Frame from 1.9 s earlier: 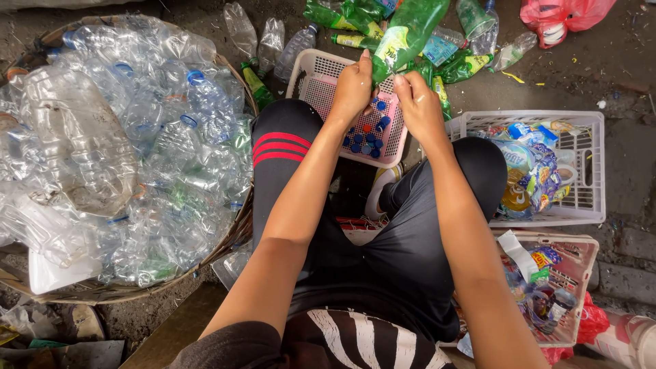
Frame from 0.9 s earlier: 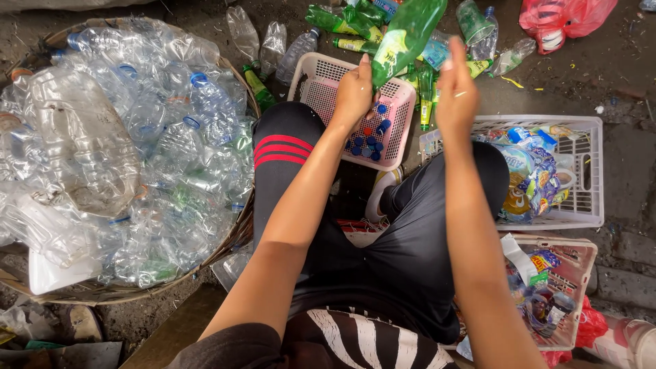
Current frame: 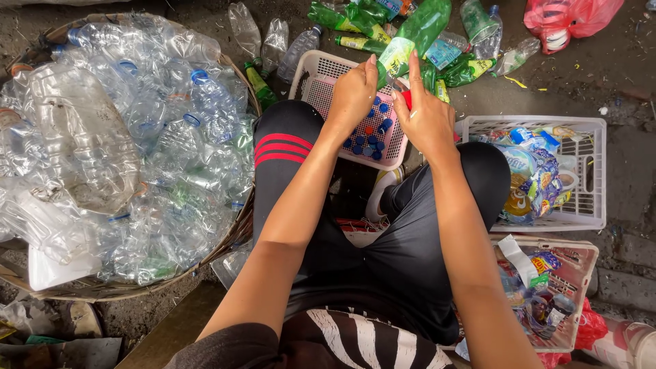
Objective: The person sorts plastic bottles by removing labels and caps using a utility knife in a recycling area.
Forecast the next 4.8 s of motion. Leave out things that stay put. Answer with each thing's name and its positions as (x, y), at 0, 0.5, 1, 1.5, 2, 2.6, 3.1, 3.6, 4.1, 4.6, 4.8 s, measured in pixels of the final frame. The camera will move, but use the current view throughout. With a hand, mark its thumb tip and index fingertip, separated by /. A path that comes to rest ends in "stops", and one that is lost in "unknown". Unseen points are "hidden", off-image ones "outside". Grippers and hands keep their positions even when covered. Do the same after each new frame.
large green plastic bottle: (413, 38) (411, 47) (411, 50) (417, 47) (423, 62) (411, 81) (420, 46) (419, 49) (432, 38) (443, 41) (446, 42)
red utility knife: (406, 97) (404, 97) (404, 94) (408, 98) (414, 104) (413, 102) (411, 100) (412, 101) (566, 156) (526, 237) (530, 232)
left hand: (372, 62)/(376, 78) (376, 68)/(376, 78) (379, 69)/(376, 80) (372, 68)/(374, 85) (374, 67)/(369, 90) (376, 75)/(371, 84) (362, 61)/(360, 93) (365, 62)/(367, 87) (365, 61)/(376, 84) (385, 65)/(397, 74) (392, 68)/(401, 78)
right hand: (397, 94)/(418, 52) (397, 92)/(421, 55) (397, 88)/(422, 55) (442, 69)/(459, 58) (399, 99)/(397, 66) (417, 90)/(408, 61) (398, 92)/(412, 53) (397, 88)/(393, 62) (622, 106)/(633, 91) (563, 211)/(551, 204) (560, 192)/(560, 192)

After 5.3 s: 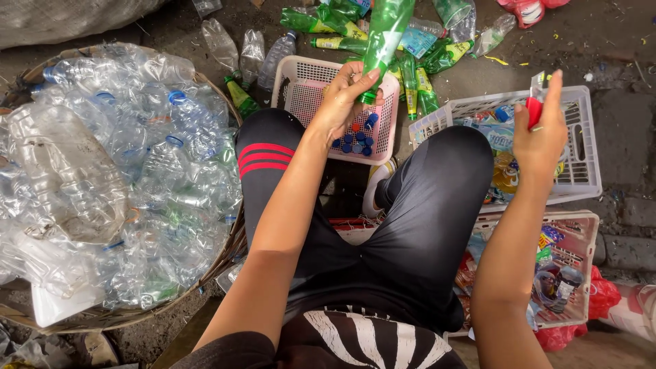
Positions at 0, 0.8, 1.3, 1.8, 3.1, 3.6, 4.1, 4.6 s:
large green plastic bottle: (387, 33) (356, 25) (359, 27) (359, 27) (380, 29) (384, 32) (393, 31) (384, 27)
red utility knife: (534, 109) (367, 90) (377, 88) (379, 84) (396, 76) (405, 81) (411, 61) (393, 78)
left hand: (374, 75)/(372, 69) (338, 56)/(347, 50) (348, 59)/(355, 64) (354, 61)/(357, 64) (376, 75)/(365, 66) (376, 76)/(364, 69) (382, 84)/(366, 67) (377, 78)/(366, 69)
right hand: (522, 113)/(559, 74) (362, 93)/(368, 60) (366, 85)/(376, 56) (368, 80)/(378, 57) (387, 74)/(395, 77) (398, 73)/(401, 77) (408, 62)/(408, 71) (385, 78)/(391, 84)

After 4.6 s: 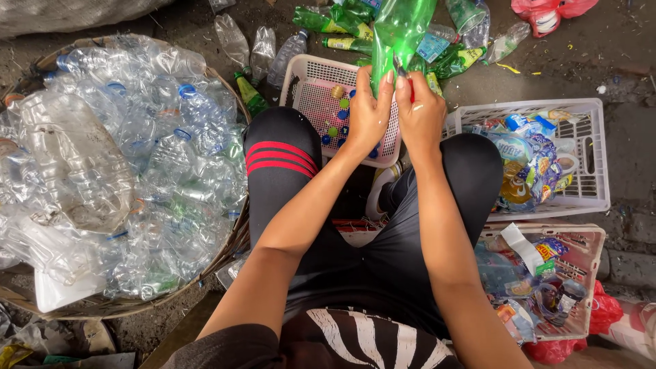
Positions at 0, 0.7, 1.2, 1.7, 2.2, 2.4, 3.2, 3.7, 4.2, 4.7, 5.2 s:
large green plastic bottle: (400, 31) (387, 33) (380, 37) (373, 36) (380, 36) (382, 36) (413, 40) (404, 50) (405, 48) (386, 41) (388, 40)
red utility knife: (406, 82) (403, 78) (398, 78) (403, 89) (407, 100) (406, 114) (440, 97) (548, 109) (605, 175) (412, 112) (398, 94)
left hand: (390, 81)/(379, 72) (381, 76)/(380, 69) (379, 79)/(372, 67) (384, 84)/(366, 69) (376, 78)/(374, 70) (380, 76)/(373, 68) (396, 83)/(401, 80) (379, 68)/(406, 84) (385, 71)/(399, 72) (375, 68)/(389, 62) (380, 71)/(393, 75)
right hand: (398, 82)/(404, 88) (402, 79)/(410, 50) (399, 77)/(404, 46) (391, 77)/(396, 49) (419, 67)/(410, 47) (426, 69)/(407, 56) (438, 71)/(435, 67) (544, 79)/(546, 81) (587, 166)/(602, 180) (404, 113)/(411, 81) (397, 101)/(404, 75)

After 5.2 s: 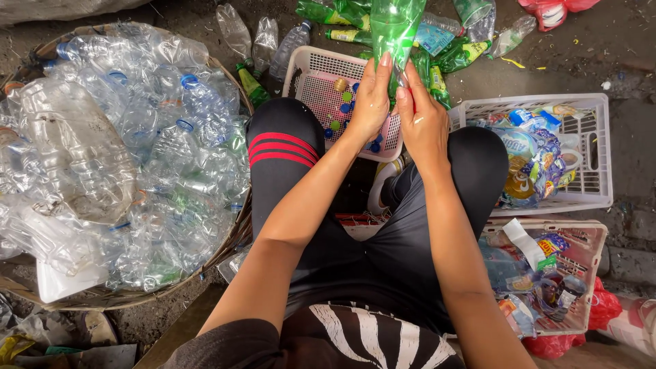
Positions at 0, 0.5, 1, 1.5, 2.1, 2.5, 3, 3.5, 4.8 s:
large green plastic bottle: (395, 31) (400, 30) (396, 31) (395, 31) (409, 43) (417, 46) (414, 46) (425, 40) (398, 47)
red utility knife: (404, 86) (407, 82) (403, 84) (427, 101) (452, 119) (571, 180) (549, 190) (566, 163) (580, 141)
left hand: (386, 63)/(399, 67) (385, 63)/(400, 68) (379, 63)/(395, 67) (379, 59)/(399, 73) (384, 57)/(410, 87) (390, 61)/(408, 91) (389, 59)/(410, 95) (405, 70)/(415, 70) (388, 77)/(403, 59)
right hand: (402, 93)/(410, 67) (406, 90)/(414, 62) (402, 92)/(412, 56) (407, 90)/(405, 63) (481, 69)/(493, 44) (612, 158)/(609, 146) (549, 174)/(574, 192) (565, 154)/(593, 162) (573, 135)/(591, 139)

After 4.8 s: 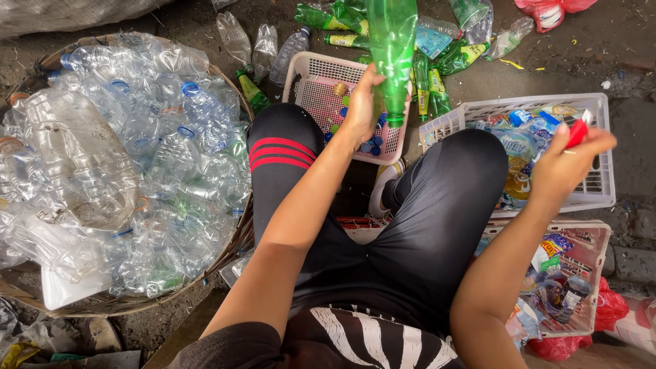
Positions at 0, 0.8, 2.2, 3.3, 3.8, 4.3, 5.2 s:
large green plastic bottle: (393, 46) (370, 38) (368, 35) (357, 37) (369, 46) (373, 52) (399, 49)
red utility knife: (576, 134) (402, 102) (396, 93) hidden (405, 112) (481, 111) (546, 206)
left hand: (383, 76)/(398, 58) (358, 51)/(380, 56) (366, 57)/(374, 71) (350, 60)/(367, 74) (351, 52)/(380, 73) (366, 56)/(387, 84) (379, 61)/(400, 72)
right hand: (569, 128)/(587, 132) (385, 103)/(403, 98) (387, 88)/(397, 93) (389, 89)/(383, 66) (421, 79)/(406, 57) (520, 72)/(491, 64) (580, 176)/(567, 169)

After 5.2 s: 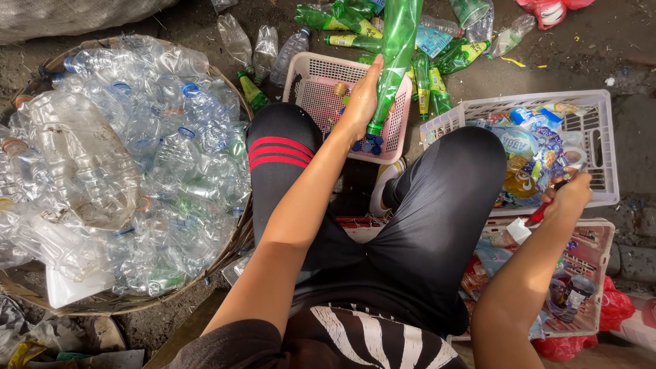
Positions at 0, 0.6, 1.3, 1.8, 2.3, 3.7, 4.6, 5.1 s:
large green plastic bottle: (397, 49) (407, 46) (405, 52) (398, 54) (391, 53) (365, 41) (368, 44) (387, 60)
red utility knife: (548, 205) (544, 186) (545, 161) (548, 182) (562, 175) (390, 84) (405, 109) (540, 112)
left hand: (377, 62)/(399, 73) (384, 64)/(391, 84) (384, 65)/(387, 71) (379, 62)/(400, 75) (373, 56)/(402, 76) (367, 67)/(365, 62) (364, 63)/(371, 60) (350, 50)/(402, 69)
right hand: (583, 175)/(570, 167) (572, 151)/(572, 136) (568, 129)/(562, 112) (568, 145)/(565, 133) (576, 148)/(644, 142) (389, 95)/(394, 60) (412, 84)/(408, 55) (572, 79)/(558, 73)

